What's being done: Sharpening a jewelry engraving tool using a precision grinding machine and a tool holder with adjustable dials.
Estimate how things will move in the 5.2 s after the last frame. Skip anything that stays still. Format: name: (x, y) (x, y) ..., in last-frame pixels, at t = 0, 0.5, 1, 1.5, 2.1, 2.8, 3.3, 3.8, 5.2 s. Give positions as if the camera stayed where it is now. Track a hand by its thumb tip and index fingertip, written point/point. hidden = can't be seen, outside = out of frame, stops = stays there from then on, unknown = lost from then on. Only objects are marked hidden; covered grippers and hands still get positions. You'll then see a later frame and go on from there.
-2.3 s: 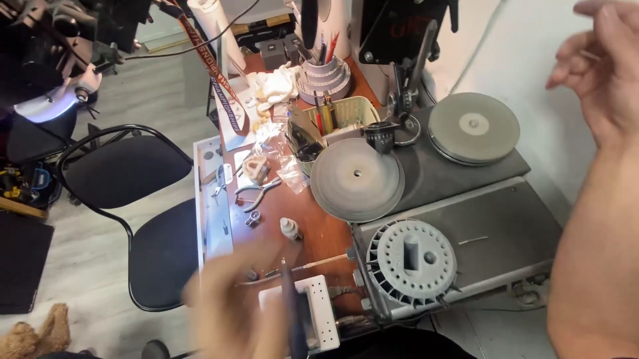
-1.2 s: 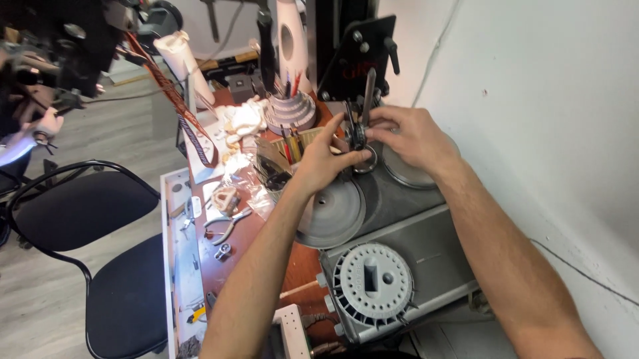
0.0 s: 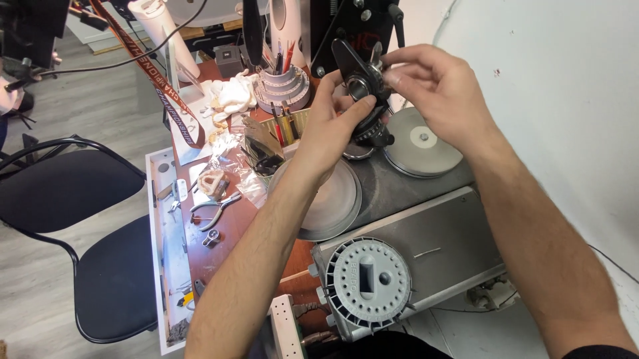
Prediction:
black tool-holder fixture with dials, post and round base: (365, 95) (382, 111) (381, 119) (383, 123) (380, 131) (377, 135) (375, 135) (374, 135) (379, 90)
left hand: (372, 97)/(356, 72) (381, 105)/(369, 97) (384, 106)/(364, 108) (399, 154)/(365, 84) (391, 161)/(371, 99) (392, 161)/(370, 107) (392, 164)/(368, 104) (392, 161)/(366, 106) (359, 140)/(354, 121)
right hand: (388, 77)/(383, 61) (412, 117)/(398, 86) (398, 143)/(391, 89) (398, 141)/(393, 97) (392, 150)/(386, 110) (391, 151)/(386, 110) (391, 153)/(385, 114) (391, 151)/(385, 111) (382, 116)/(372, 74)

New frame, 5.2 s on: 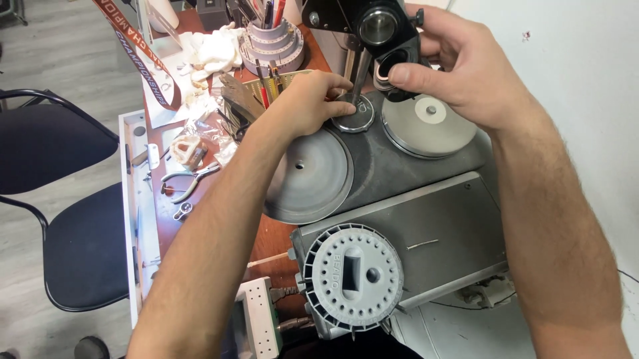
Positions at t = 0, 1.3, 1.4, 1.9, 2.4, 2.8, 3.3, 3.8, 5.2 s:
black tool-holder fixture with dials, post and round base: (384, 42) (380, 45) (380, 45) (380, 53) (381, 56) (382, 55) (383, 55) (394, 40) (393, 50)
left hand: (354, 110)/(350, 88) (354, 109)/(344, 99) (354, 109)/(342, 102) (361, 112)/(347, 102) (361, 104)/(344, 105) (358, 107)/(341, 101) (361, 108)/(353, 76) (371, 93)/(374, 51) (368, 121)/(362, 101)
right hand: (386, 76)/(378, 19) (379, 81)/(379, 46) (378, 80)/(384, 54) (383, 85)/(383, 64) (388, 86)/(385, 68) (389, 84)/(387, 71) (387, 86)/(382, 58) (392, 68)/(397, 49) (386, 78)/(384, 43)

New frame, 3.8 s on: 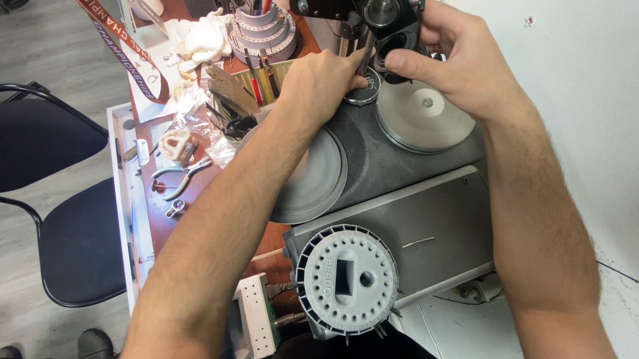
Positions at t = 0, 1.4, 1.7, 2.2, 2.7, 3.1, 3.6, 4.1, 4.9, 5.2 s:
black tool-holder fixture with dials, post and round base: (387, 27) (386, 38) (391, 36) (412, 36) (414, 43) (397, 59) (396, 57) (398, 57) (396, 74) (396, 75)
left hand: (365, 82)/(367, 38) (361, 113)/(355, 91) (362, 111)/(354, 90) (371, 113)/(346, 90) (361, 122)/(354, 103) (382, 40)/(395, 11) (414, 50)/(390, 31) (408, 26)/(385, 15) (399, 45)/(393, 40) (398, 47)/(389, 39)
right hand: (384, 58)/(390, 37) (378, 70)/(376, 32) (385, 71)/(381, 29) (408, 63)/(404, 25) (412, 78)/(409, 32) (395, 88)/(394, 43) (382, 101)/(390, 37) (380, 101)/(385, 38) (379, 117)/(381, 61) (378, 116)/(382, 64)

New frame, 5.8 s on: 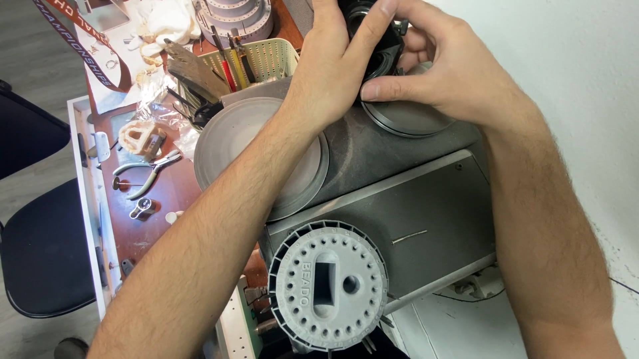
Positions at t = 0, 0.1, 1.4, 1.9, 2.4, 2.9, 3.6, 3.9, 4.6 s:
left hand: (383, 4)/outside (383, 5)/outside (402, 56)/(373, 6) (398, 59)/(373, 7) (396, 59)/(376, 14) (393, 62)/(369, 12) (395, 61)/outside (395, 61)/outside (392, 63)/outside
right hand: (365, 92)/(366, 5) (364, 92)/(366, 3) (383, 85)/(377, 23) (383, 86)/(384, 27) (380, 86)/(381, 23) (380, 88)/(380, 26) outside outside outside

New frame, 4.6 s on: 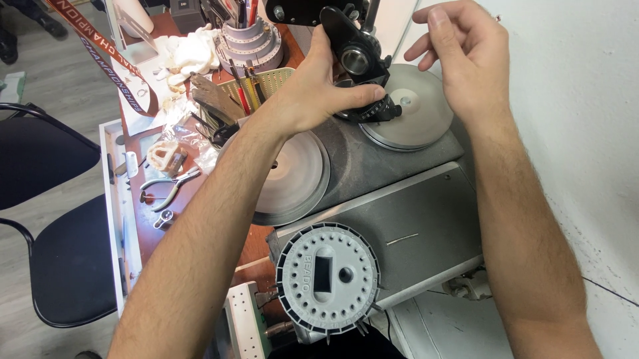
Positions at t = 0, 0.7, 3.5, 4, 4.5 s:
black tool-holder fixture with dials, post and round base: (363, 77) (362, 75) (367, 90) (366, 82) (363, 77)
left hand: (381, 90)/(354, 32) (380, 90)/(357, 30) (379, 93)/(361, 82) (384, 95)/(363, 52) (383, 95)/(350, 54)

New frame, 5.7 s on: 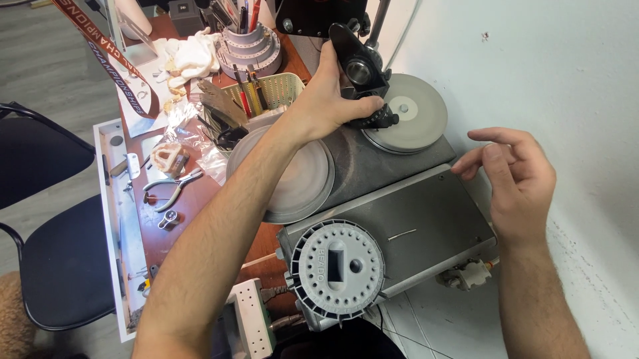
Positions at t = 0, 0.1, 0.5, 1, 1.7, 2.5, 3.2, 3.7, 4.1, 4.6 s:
left hand: (380, 98)/(358, 58) (379, 99)/(359, 55) (381, 99)/(361, 50) (391, 96)/(356, 55) (388, 96)/(359, 44) (389, 96)/(354, 56) (390, 95)/(356, 52) (389, 85)/(365, 57) (381, 62)/(373, 52) (370, 53)/(371, 47)
right hand: (489, 141)/(473, 135) (482, 138)/(468, 132) (431, 114)/(429, 99) (420, 92)/(409, 82) (443, 91)/(438, 79) (395, 110)/(397, 95) (387, 116)/(395, 105) stops

